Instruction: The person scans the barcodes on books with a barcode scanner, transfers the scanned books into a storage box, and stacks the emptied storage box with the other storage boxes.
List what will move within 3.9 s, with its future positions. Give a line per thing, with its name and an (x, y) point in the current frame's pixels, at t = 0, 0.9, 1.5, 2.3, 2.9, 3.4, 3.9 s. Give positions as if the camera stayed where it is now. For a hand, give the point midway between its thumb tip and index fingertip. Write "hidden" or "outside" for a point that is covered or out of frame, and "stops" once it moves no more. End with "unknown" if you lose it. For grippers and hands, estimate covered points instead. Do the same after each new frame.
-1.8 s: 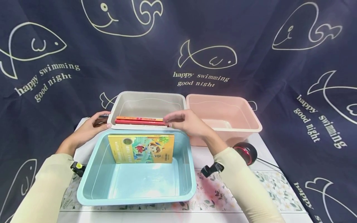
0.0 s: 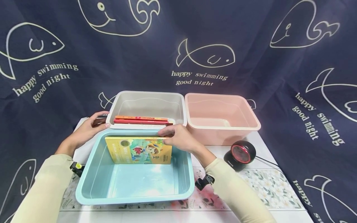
yellow picture book: (139, 151) (140, 151) (142, 142) (163, 115) (198, 121) (224, 138) (234, 172)
right hand: (163, 138) (155, 143) (162, 132) (192, 110) (227, 118) (256, 139) (264, 173)

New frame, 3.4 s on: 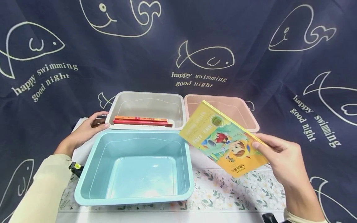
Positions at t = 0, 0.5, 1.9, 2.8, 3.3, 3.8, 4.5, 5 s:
yellow picture book: (224, 139) (233, 172) (235, 157) (198, 102) (166, 94) (150, 98) (142, 109) (139, 115)
right hand: (256, 140) (262, 174) (267, 158) (223, 94) (188, 84) (168, 87) (159, 99) (155, 108)

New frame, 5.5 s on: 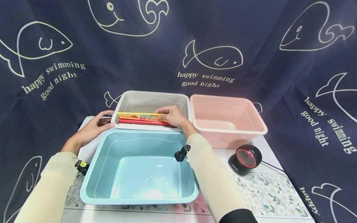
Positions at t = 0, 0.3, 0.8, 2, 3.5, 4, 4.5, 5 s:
yellow picture book: (142, 117) (142, 118) (142, 118) (150, 120) stops
light blue plastic storage box: (142, 168) (142, 168) (142, 168) (142, 168) (142, 169) (147, 168) (167, 158) (192, 142)
right hand: (159, 116) (160, 118) (162, 118) (186, 133) (198, 163) (204, 164) (233, 153) (264, 135)

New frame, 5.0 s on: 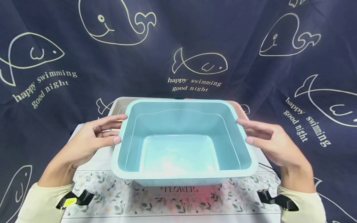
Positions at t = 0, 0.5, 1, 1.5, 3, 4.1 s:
light blue plastic storage box: (182, 142) (202, 127) (212, 111) (219, 104) (225, 98) (218, 112)
left hand: (125, 128) (150, 110) (166, 95) (178, 87) (191, 81) (187, 100)
right hand: (247, 132) (262, 116) (264, 99) (267, 93) (269, 89) (255, 104)

